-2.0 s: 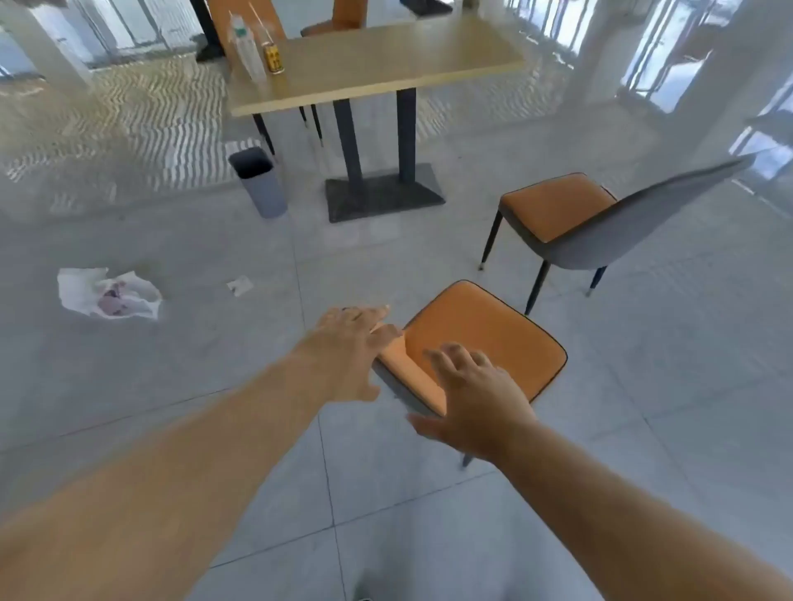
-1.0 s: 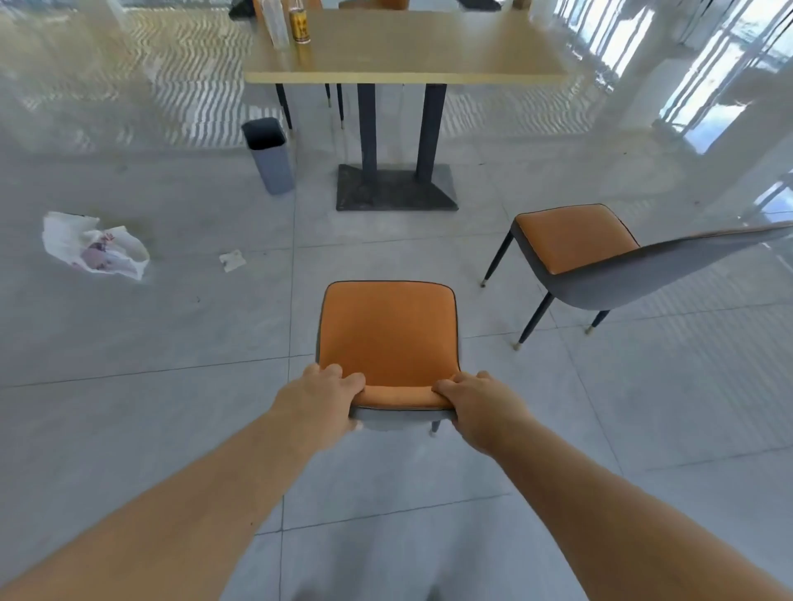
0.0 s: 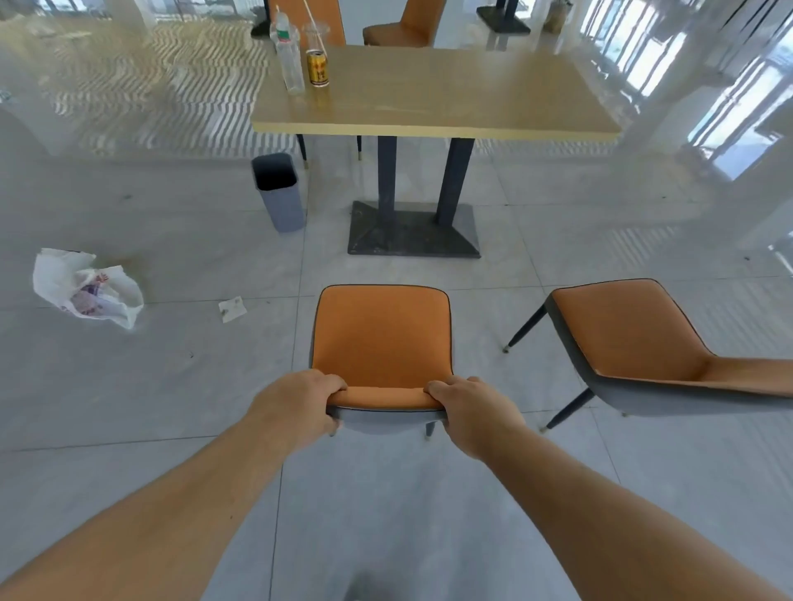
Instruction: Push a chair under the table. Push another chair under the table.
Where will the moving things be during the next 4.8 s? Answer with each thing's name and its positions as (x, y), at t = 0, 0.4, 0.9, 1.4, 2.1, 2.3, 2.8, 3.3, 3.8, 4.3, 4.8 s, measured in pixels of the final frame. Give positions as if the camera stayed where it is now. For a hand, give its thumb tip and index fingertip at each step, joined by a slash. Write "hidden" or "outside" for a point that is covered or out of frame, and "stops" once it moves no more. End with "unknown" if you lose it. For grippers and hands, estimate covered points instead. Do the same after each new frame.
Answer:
orange chair with grey back: (383, 354) (390, 277) (382, 212) (379, 190) (433, 217) stops
orange chair with grey back: (644, 353) (644, 353) (644, 353) (644, 353) (644, 353) (644, 353) (644, 353) (644, 353) (648, 350) (618, 332) (571, 275)
left hand: (339, 420)/(346, 392) (358, 314)/(363, 296) (359, 218)/(363, 206) (352, 189)/(353, 178) (770, 214)/(749, 174) outside outside outside outside (783, 370)/(755, 349) (660, 286)/(644, 266)
right hand: (445, 402)/(430, 398) (448, 299)/(436, 298) (430, 211)/(421, 211) (416, 182)/(413, 181) outside outside outside outside outside outside/(780, 347) (697, 282)/(676, 269)

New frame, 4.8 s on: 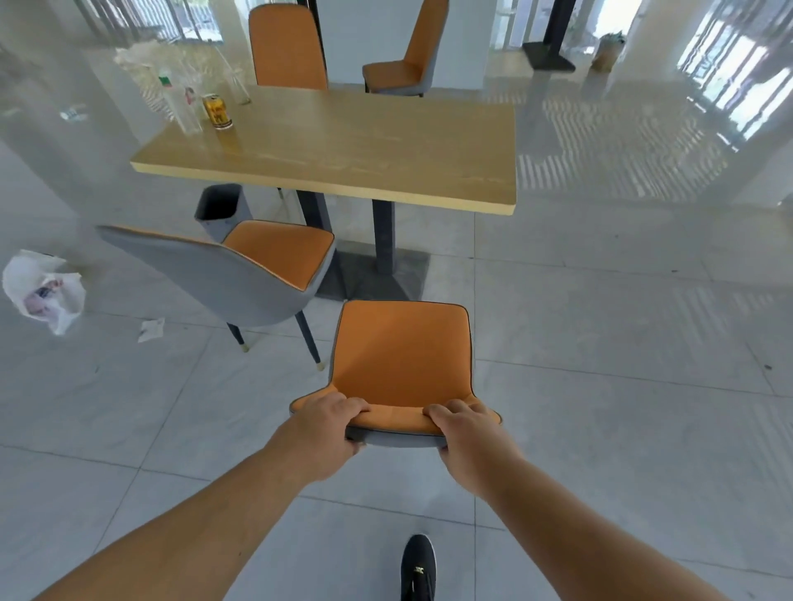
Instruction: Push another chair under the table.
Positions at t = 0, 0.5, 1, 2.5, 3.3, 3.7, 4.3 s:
orange chair with grey back: (401, 372) (394, 289) (386, 273) outside stops
left hand: (367, 436)/(370, 401) (355, 299)/(361, 279) (270, 251)/(275, 238) outside outside outside outside
right hand: (438, 437)/(425, 411) (411, 309)/(404, 289) (353, 283)/(357, 273) outside unknown

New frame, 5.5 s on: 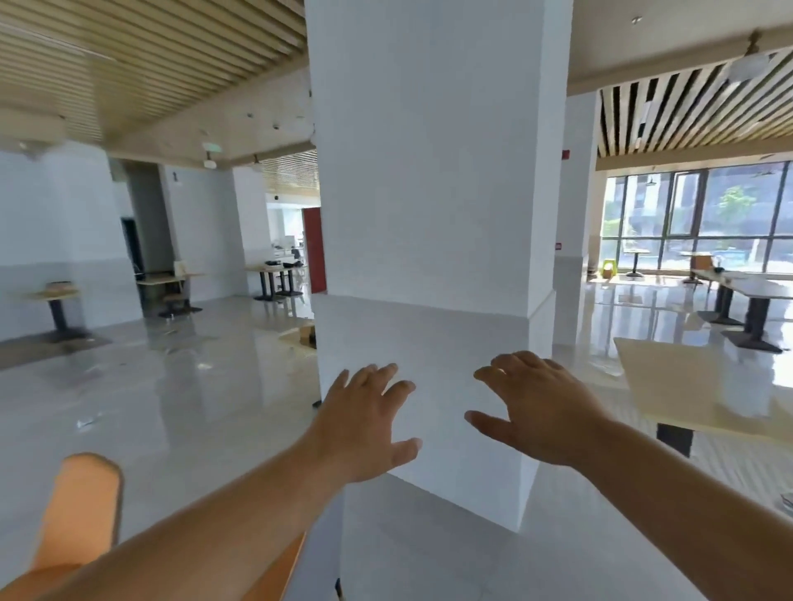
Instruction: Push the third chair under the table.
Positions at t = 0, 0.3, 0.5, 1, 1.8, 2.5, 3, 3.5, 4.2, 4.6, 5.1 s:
orange chair with grey back: (297, 564) (297, 564) (297, 564) (297, 564) (297, 564) outside outside outside outside outside outside
left hand: (421, 436)/(411, 376) (380, 364)/(365, 332) (357, 354)/(342, 330) (308, 343)/(288, 327) (334, 479)/(308, 495) (345, 527)/(344, 527) (355, 581)/(350, 594) outside outside outside outside
right hand: (466, 407)/(476, 369) (401, 349)/(401, 324) (377, 341)/(374, 318) (323, 317)/(313, 301) (335, 463)/(316, 468) (334, 497)/(323, 503) (315, 556)/(308, 560) outside outside outside outside

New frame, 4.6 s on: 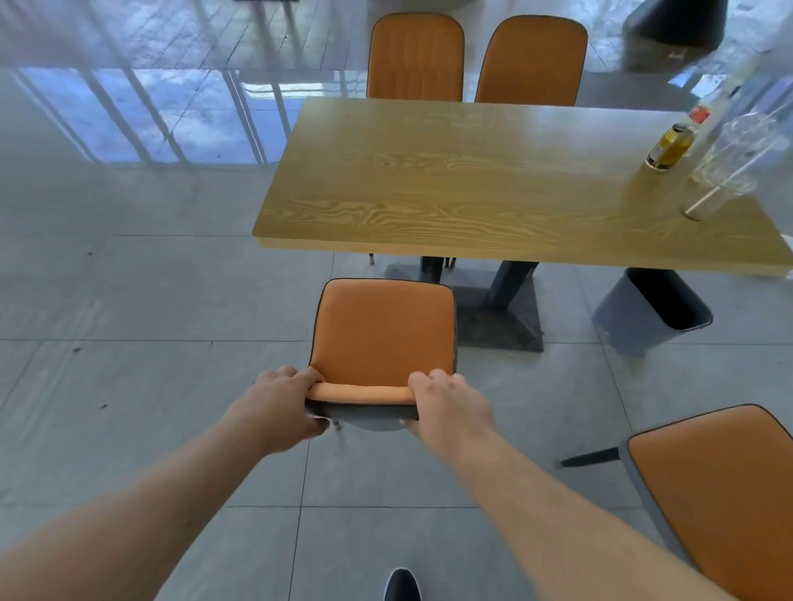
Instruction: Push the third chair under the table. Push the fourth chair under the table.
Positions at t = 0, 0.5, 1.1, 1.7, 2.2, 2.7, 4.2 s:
orange chair with grey back: (725, 496) (725, 496) (725, 496) (762, 523) (701, 479) (597, 404) (598, 360)
left hand: (330, 420)/(325, 381) (516, 528)/(470, 426) outside outside outside (699, 512)/(715, 482) (448, 412)/(445, 411)
right hand: (403, 414)/(416, 395) (559, 525)/(577, 445) outside outside outside (787, 527)/(777, 494) (606, 421)/(602, 412)

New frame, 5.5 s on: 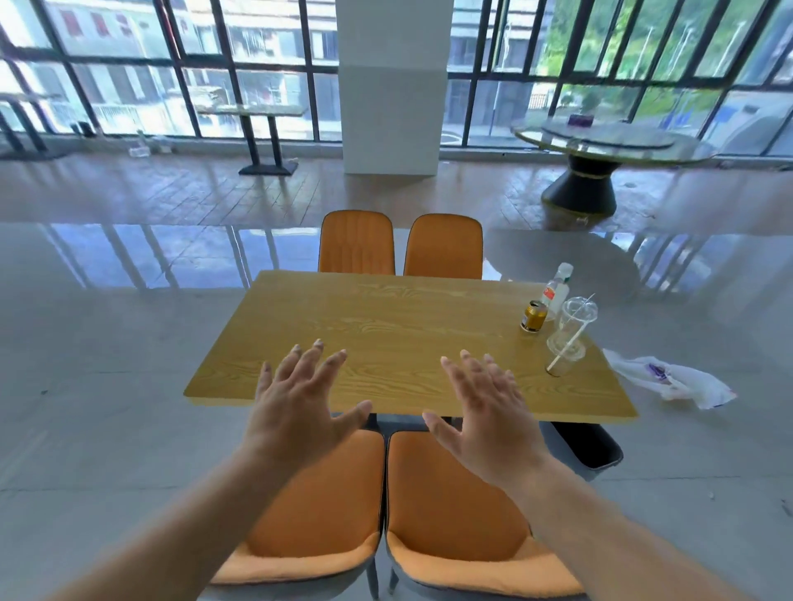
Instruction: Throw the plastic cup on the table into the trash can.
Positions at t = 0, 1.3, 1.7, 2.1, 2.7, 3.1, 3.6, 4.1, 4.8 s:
short clear plastic cup with straw: (564, 354) (564, 354) (564, 354) (564, 354) (564, 354) (564, 354) (564, 354) (561, 355) (588, 358)
left hand: (369, 402)/(341, 346) outside outside outside (735, 191)/(689, 175) (633, 272)/(588, 276) (615, 347)/(585, 368) (589, 371)/(566, 392) (589, 373)/(569, 394)
right hand: (428, 412)/(448, 356) outside outside outside (762, 179)/(725, 163) (652, 253)/(612, 236) (614, 326)/(572, 308) (577, 363)/(542, 343) (598, 357)/(564, 342)

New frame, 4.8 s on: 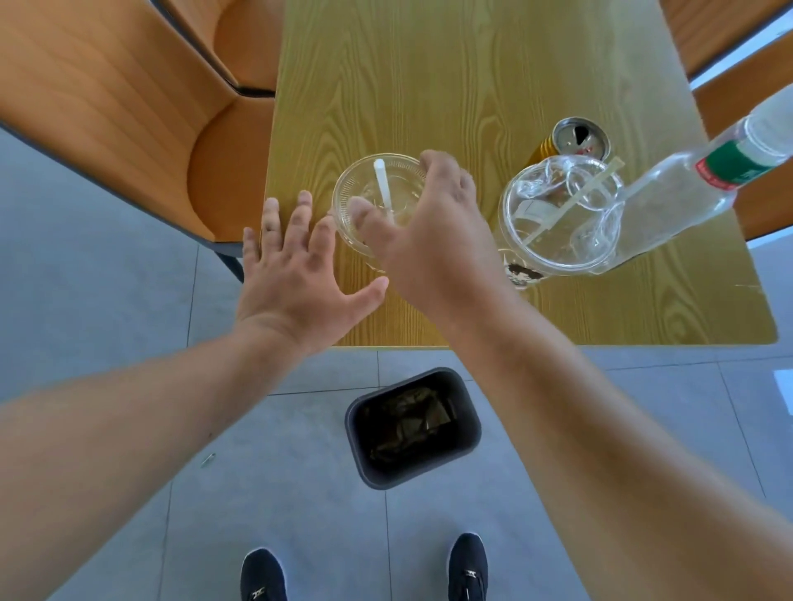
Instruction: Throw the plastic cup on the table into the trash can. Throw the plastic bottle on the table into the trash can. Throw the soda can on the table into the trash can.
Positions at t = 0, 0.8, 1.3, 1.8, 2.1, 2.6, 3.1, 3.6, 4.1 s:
short clear plastic cup with straw: (378, 207) (472, 394) (420, 418) hidden hidden hidden hidden hidden hidden
tall clear lidded cup with straw: (555, 221) (555, 221) (555, 221) (579, 253) (516, 348) (437, 434) hidden hidden hidden
clear plastic bottle with green label: (682, 192) (682, 192) (682, 192) (682, 192) (682, 192) (682, 192) (667, 191) (461, 439) (439, 385)
left hand: (386, 274)/(319, 206) (401, 264)/(382, 221) (403, 270)/(390, 226) (403, 269)/(390, 224) (402, 270)/(390, 226) (415, 267)/(385, 234) (461, 229)/(431, 176) stops
right hand: (357, 197)/(428, 149) (432, 441)/(498, 336) (411, 431)/(458, 361) (512, 290)/(612, 242) (458, 392)/(522, 309) (491, 434)/(538, 370) (616, 197)/(687, 169) (444, 448)/(466, 380) (538, 183)/(644, 124)

